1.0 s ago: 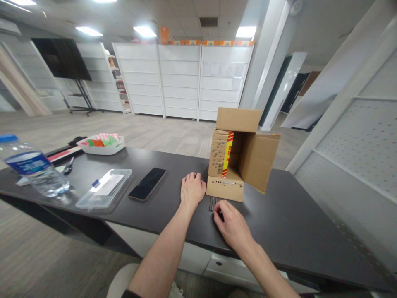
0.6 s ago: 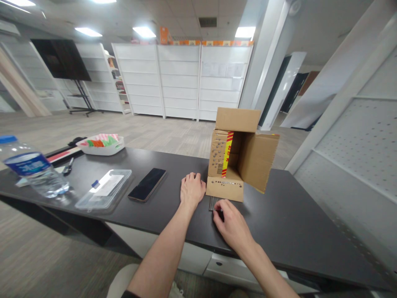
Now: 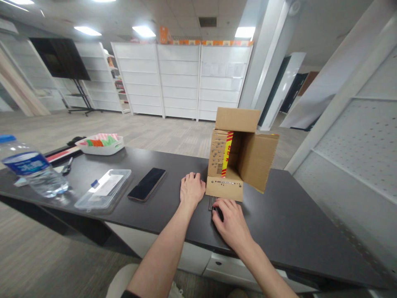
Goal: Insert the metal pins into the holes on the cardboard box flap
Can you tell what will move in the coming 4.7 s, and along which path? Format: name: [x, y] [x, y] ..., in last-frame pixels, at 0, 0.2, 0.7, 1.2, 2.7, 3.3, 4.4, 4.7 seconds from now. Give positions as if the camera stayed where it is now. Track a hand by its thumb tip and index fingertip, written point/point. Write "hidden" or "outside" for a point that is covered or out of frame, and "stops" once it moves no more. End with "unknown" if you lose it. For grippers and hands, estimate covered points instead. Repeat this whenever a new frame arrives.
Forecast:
right hand: [215, 210]/[213, 210] [216, 210]/[213, 210] [215, 211]/[211, 205] [214, 211]/[210, 205] [213, 210]/[208, 205] [213, 210]/[208, 204] [223, 184]/[219, 180] [223, 186]/[219, 180]

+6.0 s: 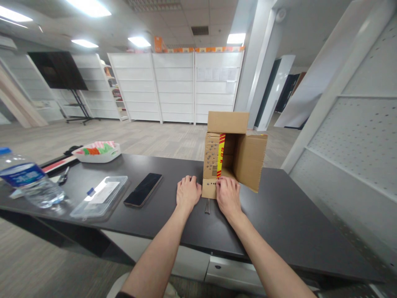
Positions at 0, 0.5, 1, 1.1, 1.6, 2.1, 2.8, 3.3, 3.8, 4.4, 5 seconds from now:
thin dark metal pin: hidden hidden hidden hidden hidden [215, 184] [214, 192] [211, 205] stops
right hand: [218, 184]/[216, 183] [217, 184]/[215, 183] [215, 184]/[214, 185] [216, 185]/[214, 185] [220, 186]/[214, 183] [217, 185]/[213, 184] [218, 195]/[212, 190] [217, 208]/[211, 206] [213, 212]/[208, 213] stops

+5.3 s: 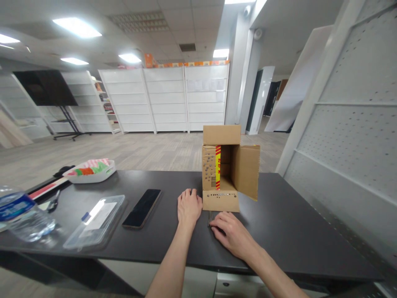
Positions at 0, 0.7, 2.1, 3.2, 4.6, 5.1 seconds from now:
right hand: [214, 227]/[209, 228] [214, 222]/[210, 223] [221, 195]/[218, 195] [220, 194]/[218, 194] [218, 198]/[214, 196] [218, 202]/[214, 200]

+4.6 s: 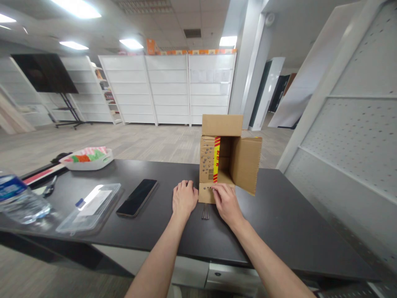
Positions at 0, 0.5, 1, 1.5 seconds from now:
thin dark metal pin: [212, 189] [212, 193] [208, 207] [208, 211]
right hand: [215, 191]/[210, 189] [214, 195]/[210, 193] [212, 207]/[208, 209] [214, 216]/[210, 217]

